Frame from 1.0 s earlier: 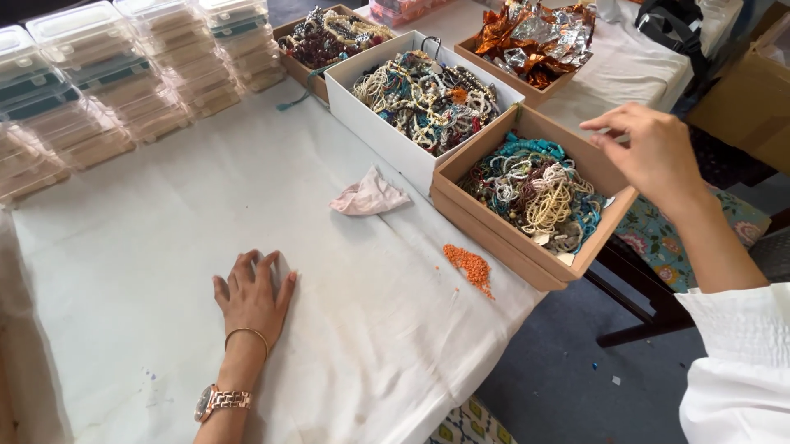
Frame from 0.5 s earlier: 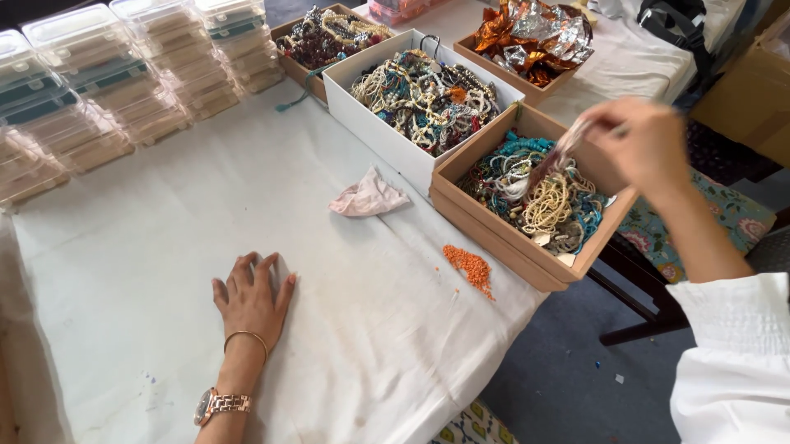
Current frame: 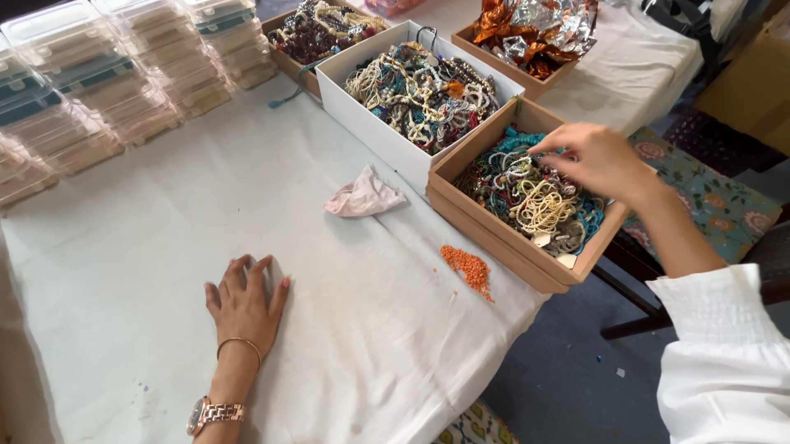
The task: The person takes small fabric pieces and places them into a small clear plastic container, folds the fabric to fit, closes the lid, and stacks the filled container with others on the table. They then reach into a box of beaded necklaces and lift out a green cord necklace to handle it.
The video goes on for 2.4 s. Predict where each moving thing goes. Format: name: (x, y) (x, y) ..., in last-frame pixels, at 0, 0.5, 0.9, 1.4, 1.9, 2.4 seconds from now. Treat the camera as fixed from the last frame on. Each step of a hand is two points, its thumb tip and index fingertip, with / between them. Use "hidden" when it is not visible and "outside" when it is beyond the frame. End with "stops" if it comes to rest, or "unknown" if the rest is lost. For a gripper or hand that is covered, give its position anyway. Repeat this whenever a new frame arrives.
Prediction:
dark cord necklace with pale yellow beads: hidden (560, 151) (621, 91) (603, 163) (589, 215) (589, 215)
right hand: (543, 159)/(537, 150) (597, 129)/(593, 123) (725, 24)/(724, 8) (548, 192)/(541, 183) (546, 153)/(547, 146) (572, 90)/(583, 84)

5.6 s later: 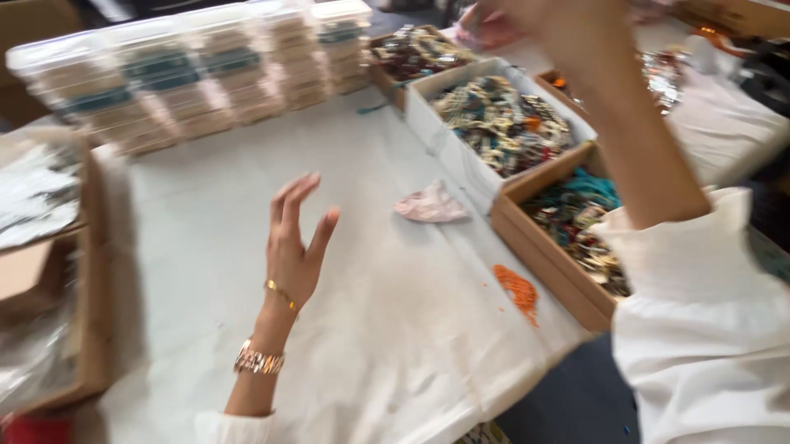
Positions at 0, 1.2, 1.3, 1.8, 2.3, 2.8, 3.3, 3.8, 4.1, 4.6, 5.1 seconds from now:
green cord necklace: hidden (269, 203) (272, 201) (292, 179) (320, 158) (319, 167) (302, 168) (295, 170) (300, 167) (291, 170) (281, 177)
left hand: (333, 215)/(314, 181) (274, 204)/(283, 203) (280, 208)/(290, 209) (278, 208)/(290, 210) (274, 215)/(284, 215) (251, 212)/(255, 208) (214, 208)/(211, 193) (202, 210)/(193, 202) (206, 214)/(201, 203) (196, 209)/(192, 194) (189, 203)/(179, 188)

